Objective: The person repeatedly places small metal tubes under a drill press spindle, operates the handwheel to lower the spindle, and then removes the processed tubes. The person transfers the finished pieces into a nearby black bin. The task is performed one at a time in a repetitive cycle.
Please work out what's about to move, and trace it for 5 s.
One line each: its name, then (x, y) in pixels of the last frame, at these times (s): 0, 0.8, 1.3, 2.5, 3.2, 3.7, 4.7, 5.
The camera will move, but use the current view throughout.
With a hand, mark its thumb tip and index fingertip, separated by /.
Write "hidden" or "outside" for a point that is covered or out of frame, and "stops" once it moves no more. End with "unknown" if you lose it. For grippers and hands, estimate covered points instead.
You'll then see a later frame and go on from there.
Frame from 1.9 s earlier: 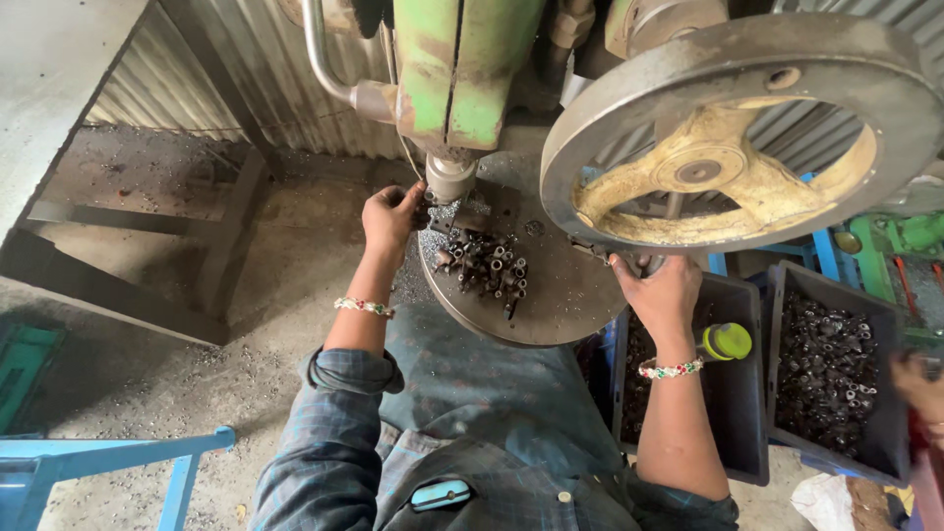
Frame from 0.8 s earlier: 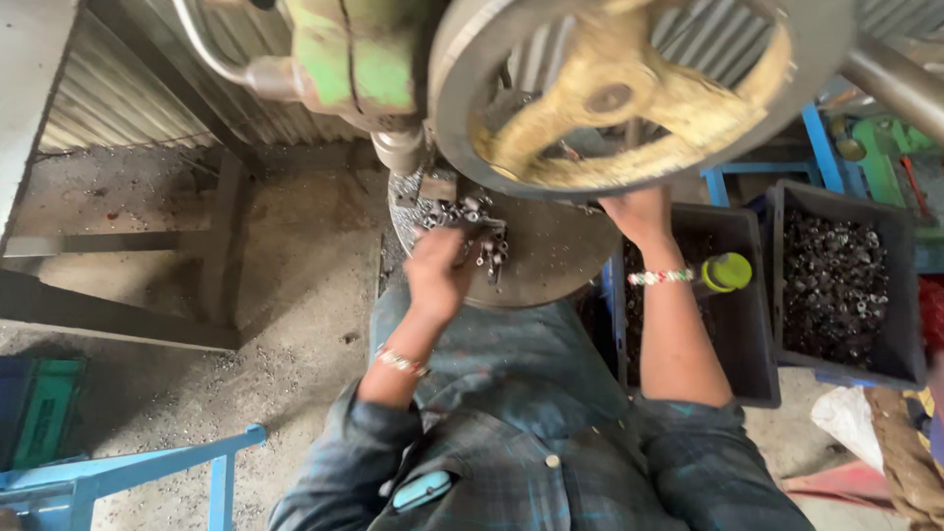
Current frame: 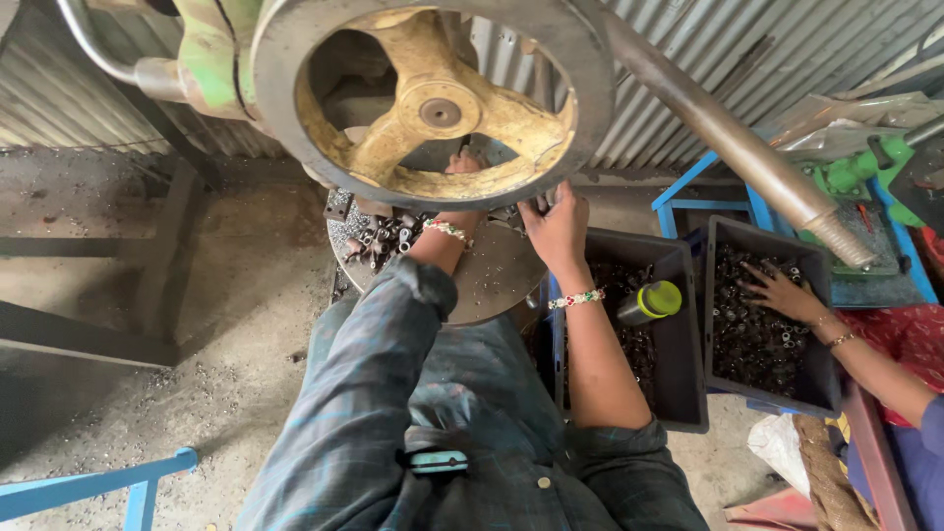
steel drill press feed lever: (543, 89) (571, 157) (573, 178) (571, 170) (572, 176) (574, 169) (576, 177) (566, 150)
small metal tube piece: hidden (315, 192) (329, 187) (326, 188) (276, 169) (332, 187) (247, 188) hidden
left hand: (495, 159)/(486, 148) (315, 198)/(307, 191) (319, 192)/(317, 186) (316, 190)/(316, 184) (265, 168)/(274, 176) (320, 178)/(317, 180) (234, 189)/(241, 195) (409, 254)/(401, 248)
right hand: (518, 196)/(538, 186) (535, 196)/(545, 187) (536, 196)/(571, 170) (527, 222)/(549, 205) (526, 221)/(544, 198) (524, 217)/(543, 208) (527, 208)/(553, 190) (526, 217)/(561, 199)

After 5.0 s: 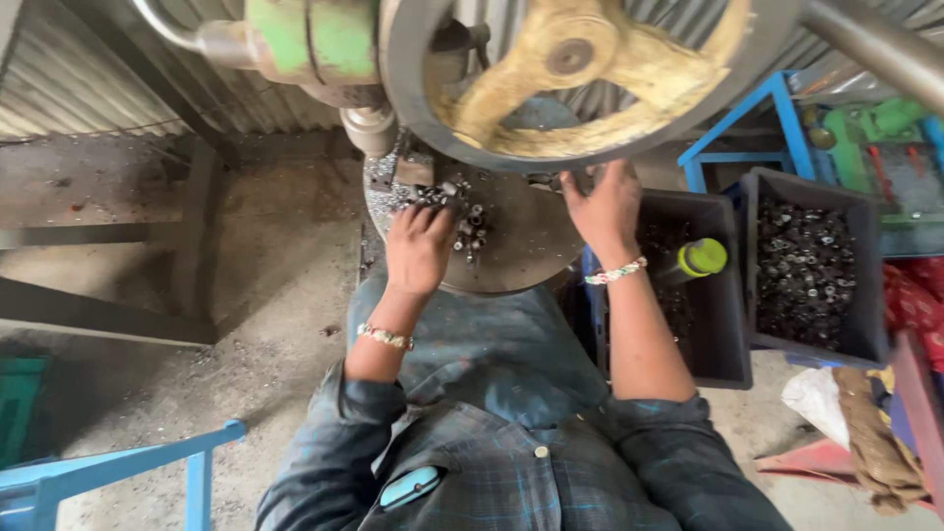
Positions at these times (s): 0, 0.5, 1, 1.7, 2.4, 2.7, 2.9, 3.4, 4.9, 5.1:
steel drill press feed lever: (608, 103) (593, 100) (617, 99) (621, 127) (704, 190) (810, 191) (621, 124) (613, 129) (583, 105) (577, 108)
small metal tube piece: hidden hidden (399, 182) (360, 157) (360, 148) (365, 156) (343, 157) (370, 162) hidden hidden
left hand: (450, 222)/(442, 216) (539, 152)/(541, 126) (391, 179)/(396, 177) (350, 144)/(356, 163) (361, 146)/(361, 147) (347, 154)/(348, 149) (329, 148)/(333, 158) (361, 143)/(361, 158) (528, 202)/(541, 184) (526, 195)/(529, 181)
right hand: (565, 177)/(603, 156) (562, 170)/(612, 127) (568, 168)/(601, 156) (572, 173)/(589, 152) (563, 57)/(605, 20) (563, 117)/(588, 91) (569, 178)/(589, 165) (565, 168)/(598, 140) (562, 147)/(594, 129) (559, 148)/(586, 135)

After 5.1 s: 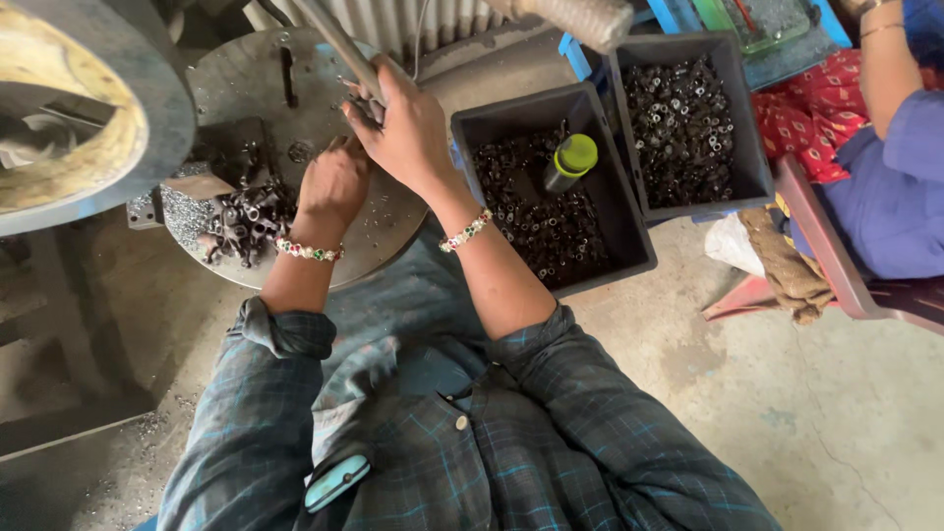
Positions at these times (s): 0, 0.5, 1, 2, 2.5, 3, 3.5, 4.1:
steel drill press feed lever: (342, 47) (355, 33) (390, 25) (519, 142) (398, 37) (411, 65) (527, 157) (405, 47)
small metal tube piece: hidden hidden (77, 203) (139, 183) (141, 183) (149, 176) (160, 184) (150, 193)
left hand: (362, 156)/(362, 138) (387, 145)/(378, 120) (83, 220)/(67, 212) (136, 182)/(126, 173) (104, 184)/(123, 198) (132, 169)/(147, 182) (144, 168)/(156, 174) (79, 171)/(115, 176)
right hand: (346, 100)/(368, 76) (354, 95)/(382, 79) (376, 97)/(388, 90) outside (386, 127)/(403, 88) (389, 130)/(400, 90) outside (396, 134)/(404, 111)

